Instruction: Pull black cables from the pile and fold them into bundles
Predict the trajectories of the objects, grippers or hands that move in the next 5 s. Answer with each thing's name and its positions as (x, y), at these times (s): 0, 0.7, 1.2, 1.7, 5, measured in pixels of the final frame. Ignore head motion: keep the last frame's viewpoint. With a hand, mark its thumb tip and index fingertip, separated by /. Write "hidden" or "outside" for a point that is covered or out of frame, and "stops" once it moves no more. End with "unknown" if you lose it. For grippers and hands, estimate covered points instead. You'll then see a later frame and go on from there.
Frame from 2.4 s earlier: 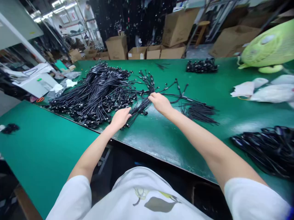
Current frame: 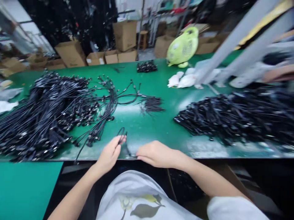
black cable with connectors: (128, 149) (128, 139) (132, 147) (131, 155) (127, 147)
left hand: (120, 144)/(123, 139) (124, 139)/(126, 146) (136, 154)/(137, 157) (135, 149)/(138, 154) (129, 147)/(126, 149)
right hand: (140, 152)/(140, 154) (130, 132)/(131, 136) (130, 130)/(128, 136) (130, 132)/(131, 134) (131, 149)/(133, 151)

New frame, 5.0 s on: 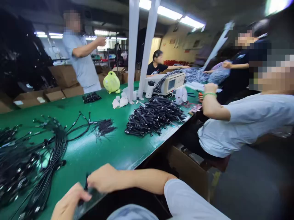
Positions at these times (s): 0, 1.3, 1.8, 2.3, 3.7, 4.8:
black cable with connectors: (85, 189) (107, 172) hidden hidden hidden hidden
black cable with connectors: hidden hidden hidden (106, 135) (63, 183) (67, 196)
left hand: (87, 187)/(86, 192) (103, 173)/(109, 177) (87, 183)/(92, 178) (32, 189)/(35, 186) outside/(27, 212) (51, 193)/(62, 183)
right hand: (92, 188)/(95, 188) (107, 159)/(105, 163) unknown

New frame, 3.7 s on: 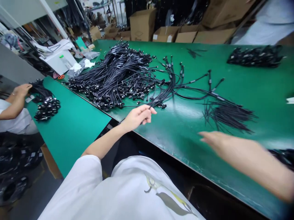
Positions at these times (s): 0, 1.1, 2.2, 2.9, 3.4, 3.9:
black cable with connectors: (175, 122) (174, 133) (182, 144) (187, 143) (179, 139) (178, 147)
left hand: (153, 112)/(155, 117) (171, 121)/(174, 121) (178, 144)/(173, 154) (189, 143)/(189, 150) (178, 138)/(175, 141) (187, 145)/(176, 150)

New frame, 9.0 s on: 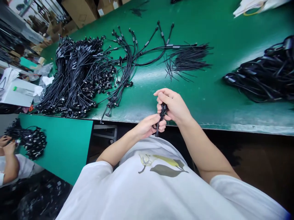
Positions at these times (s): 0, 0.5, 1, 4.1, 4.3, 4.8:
black cable with connectors: (161, 117) (142, 102) (140, 97) hidden hidden hidden
black cable with connectors: hidden hidden hidden (107, 106) (136, 96) (123, 99)
left hand: (163, 115)/(168, 120) (141, 100)/(147, 105) (140, 98)/(147, 95) (102, 99)/(111, 103) (122, 104)/(130, 105) (101, 104)/(106, 102)
right hand: (156, 93)/(155, 95) (146, 116)/(146, 101) (147, 112)/(150, 99) unknown

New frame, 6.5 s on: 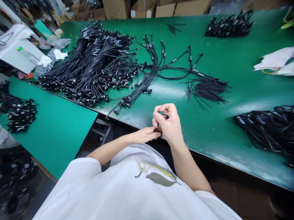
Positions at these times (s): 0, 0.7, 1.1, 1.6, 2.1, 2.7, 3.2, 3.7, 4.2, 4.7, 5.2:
black cable with connectors: (160, 125) (166, 130) (174, 122) (167, 135) (167, 119) (175, 115) (165, 122) (164, 119) (158, 117) (162, 123) (167, 117)
left hand: (162, 134)/(160, 136) (170, 126)/(171, 134) (169, 124)/(164, 132) (168, 132)/(164, 140) (166, 122)/(161, 128) (174, 118)/(173, 119) (164, 122)/(167, 118) (163, 125)/(159, 111) (158, 110)/(163, 121) (168, 122)/(164, 125) (173, 120)/(169, 112)
right hand: (155, 112)/(162, 112) (169, 103)/(166, 105) (183, 114)/(175, 113) (171, 134)/(174, 137) (198, 110)/(196, 111) (187, 122)/(185, 120) (169, 129)/(159, 126) (166, 120)/(162, 124) (161, 113)/(162, 121) (162, 123)/(163, 129) (175, 122)/(171, 132)

